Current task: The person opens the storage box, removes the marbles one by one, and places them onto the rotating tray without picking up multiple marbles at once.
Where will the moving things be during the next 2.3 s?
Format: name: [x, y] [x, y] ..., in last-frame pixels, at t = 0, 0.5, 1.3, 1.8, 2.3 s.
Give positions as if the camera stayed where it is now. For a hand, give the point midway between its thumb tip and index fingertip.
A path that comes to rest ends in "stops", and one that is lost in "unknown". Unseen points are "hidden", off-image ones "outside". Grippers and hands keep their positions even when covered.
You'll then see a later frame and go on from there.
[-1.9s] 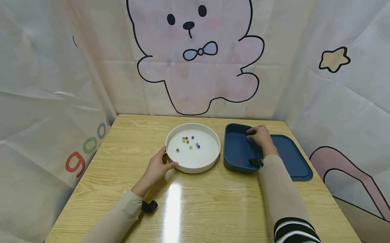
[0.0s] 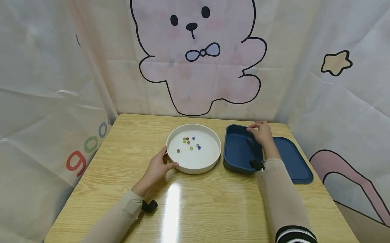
small glass marble: [248, 130] [247, 125] [224, 119] [206, 122] [197, 127]
right hand: [252, 129] [250, 125] [227, 119] [208, 122] [199, 127]

